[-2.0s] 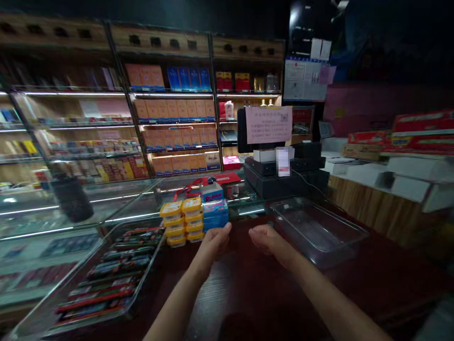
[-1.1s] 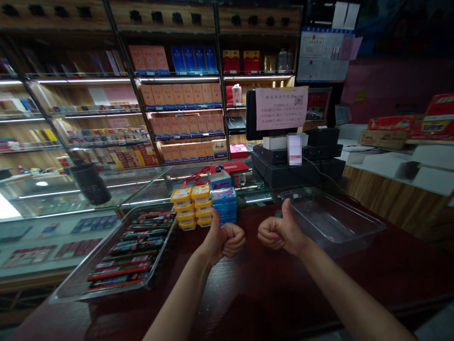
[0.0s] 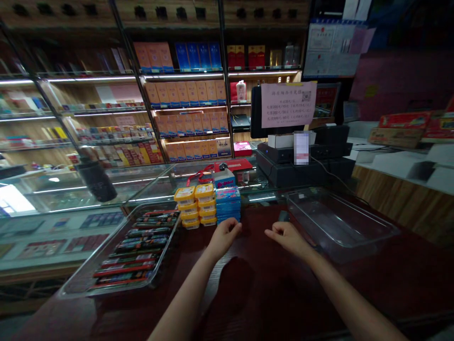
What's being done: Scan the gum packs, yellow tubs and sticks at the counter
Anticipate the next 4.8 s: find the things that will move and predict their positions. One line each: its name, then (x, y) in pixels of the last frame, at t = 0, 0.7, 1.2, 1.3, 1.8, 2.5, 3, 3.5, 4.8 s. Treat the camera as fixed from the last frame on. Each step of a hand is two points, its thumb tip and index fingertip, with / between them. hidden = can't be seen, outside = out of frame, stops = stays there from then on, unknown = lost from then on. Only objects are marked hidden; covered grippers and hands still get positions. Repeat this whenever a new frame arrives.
black handheld barcode scanner: (283, 218) (285, 227) (286, 229) (287, 229) (286, 230) (281, 233) (275, 256) (278, 256) (285, 266)
blue and pink gum pack: (228, 192) (228, 192) (232, 199) (233, 200) (242, 227) (226, 234) (228, 235) (227, 234) (265, 211)
left hand: (244, 223)/(239, 232) (226, 194)/(221, 199) unknown
right hand: (265, 231)/(280, 240) (291, 237)/(287, 231) (291, 237)/(290, 229) (291, 238)/(292, 228) (293, 242)/(294, 227) (277, 242)/(278, 241) (270, 266)/(269, 261) (274, 270)/(272, 265) (300, 278)/(290, 253)

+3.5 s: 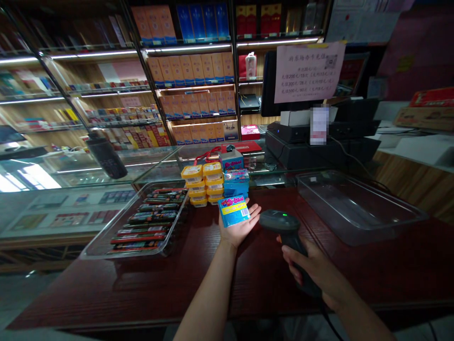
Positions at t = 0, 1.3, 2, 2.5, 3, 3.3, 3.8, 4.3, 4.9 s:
black handheld barcode scanner: (287, 233) (291, 244) (292, 240) (294, 242) (294, 242) (295, 241) (295, 242) (295, 242) (296, 227)
blue and pink gum pack: (234, 210) (271, 193) (283, 191) stops
blue and pink gum pack: (236, 174) (236, 174) (236, 174) (236, 174) (237, 177) (236, 179) (243, 192) (236, 202) (236, 202)
left hand: (226, 205)/(249, 199) (271, 195)/(266, 192) (281, 196)/(276, 195) (249, 185)/(250, 178) (232, 187)/(228, 180) (227, 178)/(223, 184) (239, 205)/(232, 199) (225, 199)/(240, 203) (226, 202)/(248, 199)
right hand: (282, 245)/(280, 241) (306, 255)/(298, 232) (304, 253)/(299, 229) (308, 253)/(300, 233) (308, 252)/(300, 233) (307, 253)/(300, 233) (306, 253)/(301, 233) (308, 253)/(302, 233) (302, 240)/(301, 224)

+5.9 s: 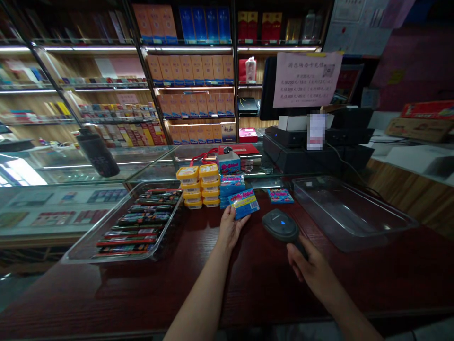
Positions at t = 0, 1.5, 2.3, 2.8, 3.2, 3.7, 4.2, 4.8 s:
black handheld barcode scanner: (284, 231) (284, 244) (288, 240) (289, 241) (288, 242) (288, 243) (288, 243) (276, 229)
blue and pink gum pack: (244, 204) (278, 184) (279, 192) stops
blue and pink gum pack: (232, 180) (232, 180) (232, 180) (232, 180) (232, 180) (234, 181) (233, 184) (234, 201)
left hand: (235, 205)/(237, 202) (276, 191)/(276, 188) (273, 201)/(272, 196) (277, 198)/(274, 195) (268, 197)/(269, 194) (233, 189)/(236, 186) (230, 192)/(229, 191) (239, 210)/(235, 208)
right hand: (287, 243)/(287, 249) (296, 255)/(292, 233) (298, 253)/(294, 232) (298, 253)/(295, 232) (300, 253)/(295, 234) (298, 254)/(294, 234) (299, 255)/(294, 235) (272, 246)/(273, 236)

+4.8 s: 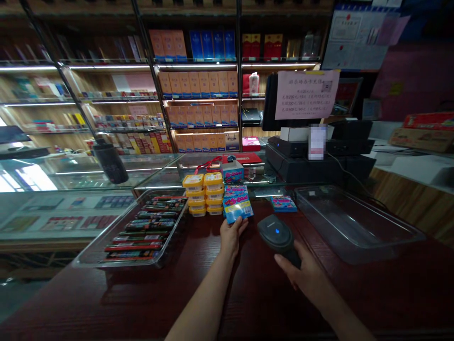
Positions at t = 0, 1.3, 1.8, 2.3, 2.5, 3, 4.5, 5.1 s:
black handheld barcode scanner: (279, 238) (283, 249) (284, 247) (284, 247) (285, 247) (286, 247) (285, 249) (281, 239)
blue and pink gum pack: (238, 208) (248, 210) (277, 194) (284, 196) (279, 197) (283, 196) stops
blue and pink gum pack: (236, 190) (236, 190) (236, 190) (236, 190) (236, 190) (236, 190) (242, 205) (243, 210)
left hand: (242, 217)/(238, 215) (250, 221)/(246, 218) (270, 205)/(275, 200) (280, 208)/(283, 201) (273, 206)/(272, 199) (277, 205)/(278, 202) (244, 212)/(240, 212) (248, 219)/(242, 214)
right hand: (275, 254)/(276, 245) (292, 260)/(289, 240) (293, 260)/(291, 240) (294, 259)/(292, 239) (294, 260)/(292, 239) (295, 260)/(292, 240) (296, 262)/(291, 243) (277, 255)/(279, 242)

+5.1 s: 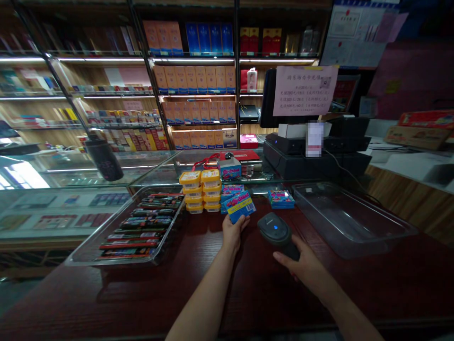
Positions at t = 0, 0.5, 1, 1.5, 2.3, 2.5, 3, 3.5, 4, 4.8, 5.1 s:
black handheld barcode scanner: (278, 235) (280, 233) (282, 238) (287, 242) (286, 241) (287, 241) (286, 242) (287, 243) (287, 244) (288, 233) (286, 235)
blue and pink gum pack: (240, 207) (242, 206) (242, 206) (268, 199) (277, 193) (277, 191) stops
blue and pink gum pack: (232, 189) (232, 189) (232, 189) (232, 189) (232, 189) (232, 189) (232, 189) (232, 189) (236, 191) (240, 204) (243, 206)
left hand: (246, 215)/(240, 211) (246, 215)/(240, 211) (248, 215)/(241, 211) (259, 209)/(261, 205) (271, 202)/(268, 190) (270, 200)/(268, 194) (272, 200)/(271, 193) (237, 200)/(238, 192) (233, 200)/(235, 199) (250, 214)/(242, 209) (251, 216)/(243, 211)
right hand: (274, 251)/(276, 238) (274, 249)/(276, 237) (287, 252)/(286, 236) (296, 253)/(293, 236) (299, 253)/(293, 237) (298, 253)/(293, 237) (299, 253)/(292, 237) (298, 255)/(293, 238) (299, 255)/(293, 239) (289, 248)/(287, 237) (280, 252)/(283, 242)

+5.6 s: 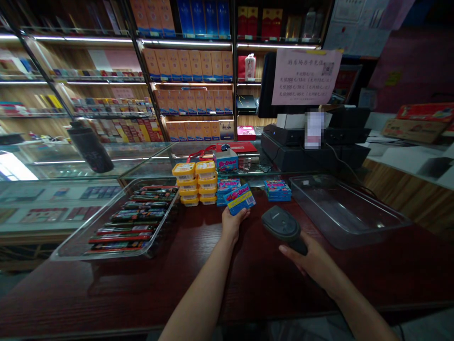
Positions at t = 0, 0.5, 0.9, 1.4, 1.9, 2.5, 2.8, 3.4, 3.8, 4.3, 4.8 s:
blue and pink gum pack: (240, 199) (238, 199) (245, 199) (276, 179) (279, 180) stops
blue and pink gum pack: (228, 185) (228, 185) (228, 185) (228, 185) (228, 185) (228, 185) (228, 185) (232, 185) (235, 186) (239, 198) (240, 198)
left hand: (248, 209)/(240, 203) (247, 209)/(239, 203) (249, 208)/(243, 204) (268, 186)/(270, 181) (276, 191)/(279, 185) (269, 190)/(268, 189) (265, 191)/(265, 190) (234, 196)/(235, 194) (229, 195)/(230, 192) (241, 207)/(234, 203) (243, 208)/(236, 203)
right hand: (279, 245)/(281, 235) (289, 243)/(286, 225) (289, 245)/(287, 228) (290, 244)/(287, 228) (292, 245)/(287, 228) (293, 244)/(289, 227) (292, 245)/(288, 228) (291, 245)/(288, 230) (291, 246)/(288, 230) (283, 239)/(283, 228) (277, 245)/(279, 234)

